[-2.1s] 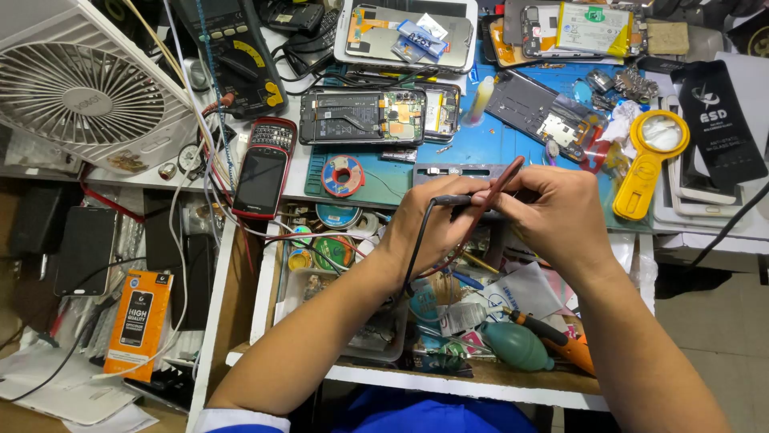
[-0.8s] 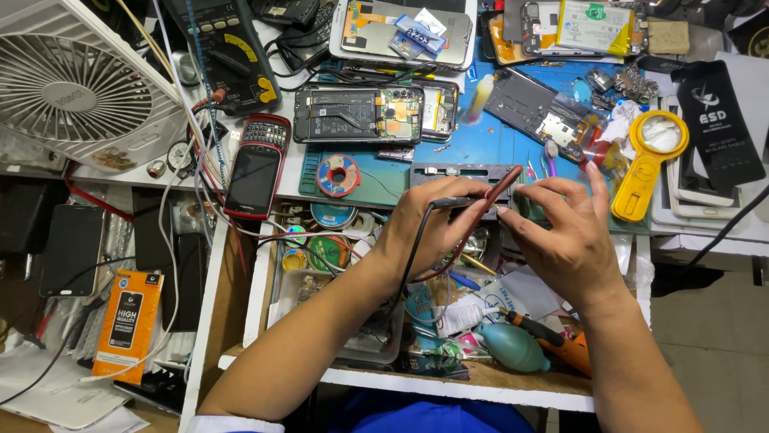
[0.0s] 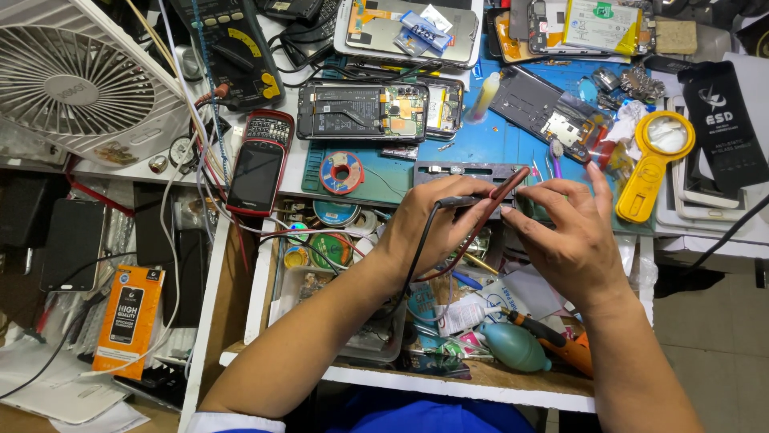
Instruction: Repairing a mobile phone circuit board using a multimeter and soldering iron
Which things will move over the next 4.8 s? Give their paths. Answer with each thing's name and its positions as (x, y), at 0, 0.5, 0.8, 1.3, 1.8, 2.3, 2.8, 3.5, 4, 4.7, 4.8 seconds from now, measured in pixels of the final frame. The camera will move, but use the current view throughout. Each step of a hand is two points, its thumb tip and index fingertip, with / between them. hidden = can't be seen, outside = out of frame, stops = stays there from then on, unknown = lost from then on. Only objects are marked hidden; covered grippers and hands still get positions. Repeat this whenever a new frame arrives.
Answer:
red multimeter probe: (509, 185) (510, 185) (509, 185) (509, 185) (492, 184) (482, 189) (546, 219) (547, 215) (546, 215) stops
black multimeter probe: (461, 201) (462, 201) (461, 201) (462, 201) (456, 201) (452, 203) (454, 204) (447, 191) (448, 193) (453, 195) (456, 194)
left hand: (490, 205)/(495, 190) (489, 205)/(496, 191) (490, 204)/(496, 192) (489, 205)/(495, 190) (492, 204)/(499, 190) (486, 202)/(492, 190) (487, 198)/(497, 185) (480, 191)/(480, 181) (481, 192)/(481, 183) (482, 194)/(484, 185) (482, 196)/(486, 188)
right hand: (517, 219)/(504, 211) (516, 220)/(505, 212) (516, 220)/(505, 214) (505, 218)/(501, 197) (504, 222)/(501, 203) (499, 221)/(500, 197) (522, 210)/(520, 201) (517, 206)/(509, 206) stops

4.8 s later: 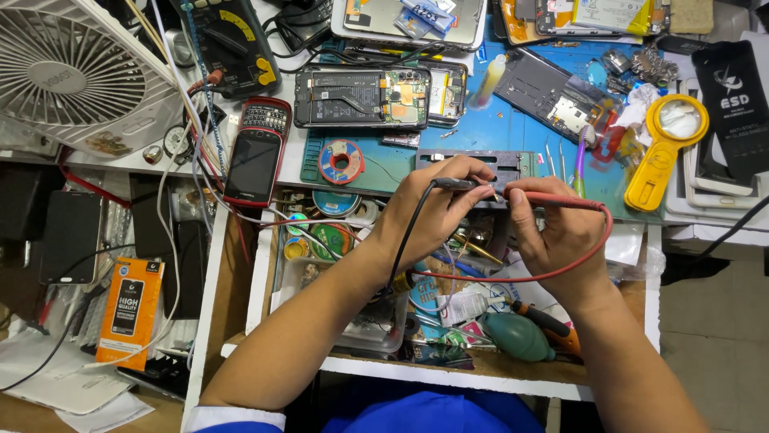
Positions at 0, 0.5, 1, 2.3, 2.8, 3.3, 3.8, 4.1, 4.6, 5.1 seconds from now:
red multimeter probe: (550, 198) (520, 169) (515, 168) stops
right hand: (518, 191)/(510, 191) (501, 180)/(498, 162) (492, 193)/(503, 170) (500, 215)/(484, 188) stops

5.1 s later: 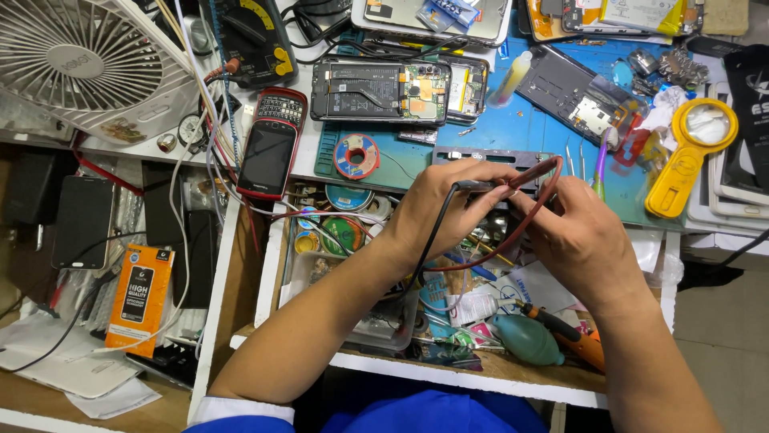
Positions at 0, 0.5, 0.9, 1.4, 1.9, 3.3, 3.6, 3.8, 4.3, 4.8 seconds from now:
red multimeter probe: (532, 173) (535, 172) (543, 166) (532, 174) (458, 194) (535, 315) stops
black multimeter probe: (477, 185) (479, 185) (489, 178) (477, 186) (421, 197) (496, 282) stops
yellow magnifying glass: (690, 155) (690, 155) (690, 155) (690, 155) (690, 155) (694, 149) (698, 153) (702, 155) (555, 212) (558, 216)
left hand: (505, 189)/(518, 174) (505, 190)/(517, 177) (504, 189)/(515, 171) (505, 189)/(516, 175) (507, 190)/(516, 173) (495, 209)/(500, 165) (500, 202)/(500, 178) (499, 199)/(503, 184) (486, 185)/(495, 184) (487, 185)/(500, 183)
right hand: (522, 215)/(503, 189) (523, 216)/(503, 186) (538, 215)/(508, 189) (530, 211)/(504, 185) (548, 216)/(564, 186) (678, 178)/(741, 132) unknown

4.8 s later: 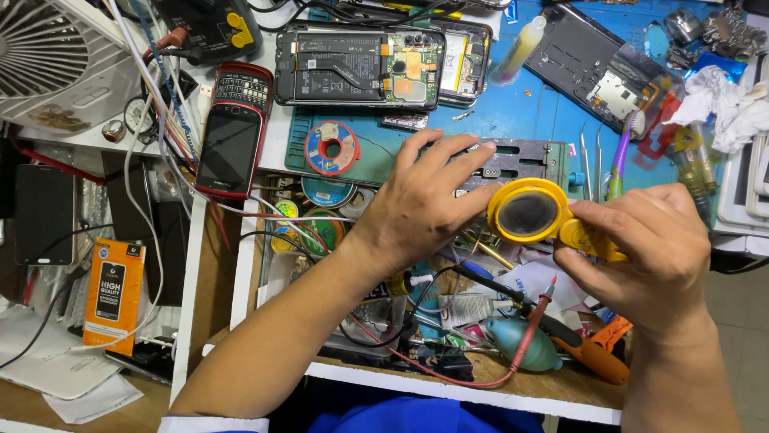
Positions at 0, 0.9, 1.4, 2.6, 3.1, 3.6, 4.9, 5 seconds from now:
yellow magnifying glass: (567, 227) (568, 228) (584, 215) (719, 159) stops
small yellowish flux bottle: (520, 49) (520, 49) (520, 49) (520, 49) (545, 65) (531, 166) (530, 168) (521, 146)
curved metal tweezers: (598, 171) (598, 171) (598, 171) (598, 171) (687, 141) (644, 208) (645, 202) (688, 203)
left hand: (485, 187)/(500, 185) (482, 186)/(501, 184) (492, 196)/(501, 184) (516, 136)/(489, 109) (555, 93)/(546, 49) (540, 180)/(545, 160) (545, 182)/(542, 154) (537, 165)/(533, 129)
right hand: (554, 233)/(574, 212) (553, 231)/(575, 213) (583, 222)/(605, 192) (583, 196)/(596, 179) (679, 184)/(710, 140) (642, 228)/(674, 209) (648, 218)/(676, 203) (676, 208)/(704, 197)

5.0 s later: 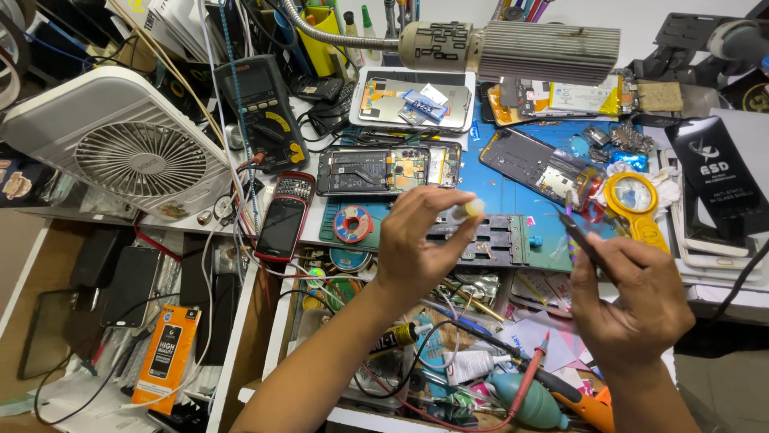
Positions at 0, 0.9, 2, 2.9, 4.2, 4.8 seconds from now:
small yellowish flux bottle: (469, 210) (476, 160) (480, 166) stops
curved metal tweezers: (583, 241) (567, 233) (536, 265) (535, 264) (531, 260) (531, 259)
left hand: (482, 222)/(470, 198) (487, 173)/(480, 141) (472, 258)/(482, 256) stops
right hand: (583, 247)/(594, 237) (575, 247)/(579, 236) (554, 278)/(550, 265) (553, 277)/(550, 266) (546, 273)/(546, 264) (546, 274)/(548, 263)

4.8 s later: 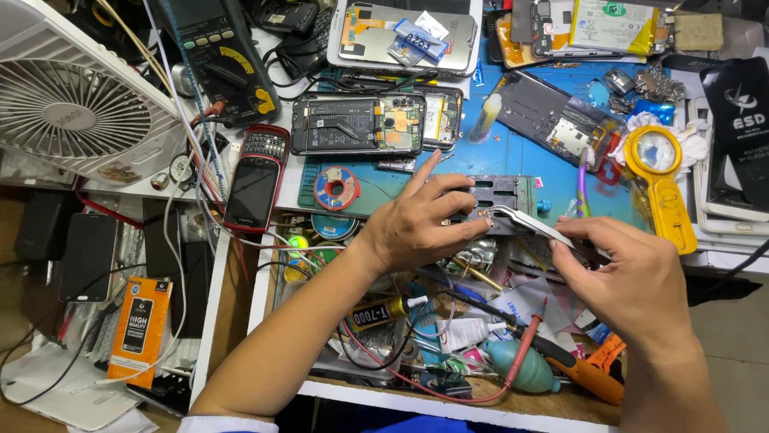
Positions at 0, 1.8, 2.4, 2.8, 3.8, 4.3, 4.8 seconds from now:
curved metal tweezers: (541, 227) (560, 198) stops
left hand: (477, 228)/(488, 225) (441, 204)/(448, 197) (445, 205)/(455, 203) (378, 167)/(384, 162) (422, 185)/(420, 181) (444, 206)/(443, 197) (451, 211)/(448, 205)
right hand: (557, 244)/(559, 232) outside/(618, 383) unknown

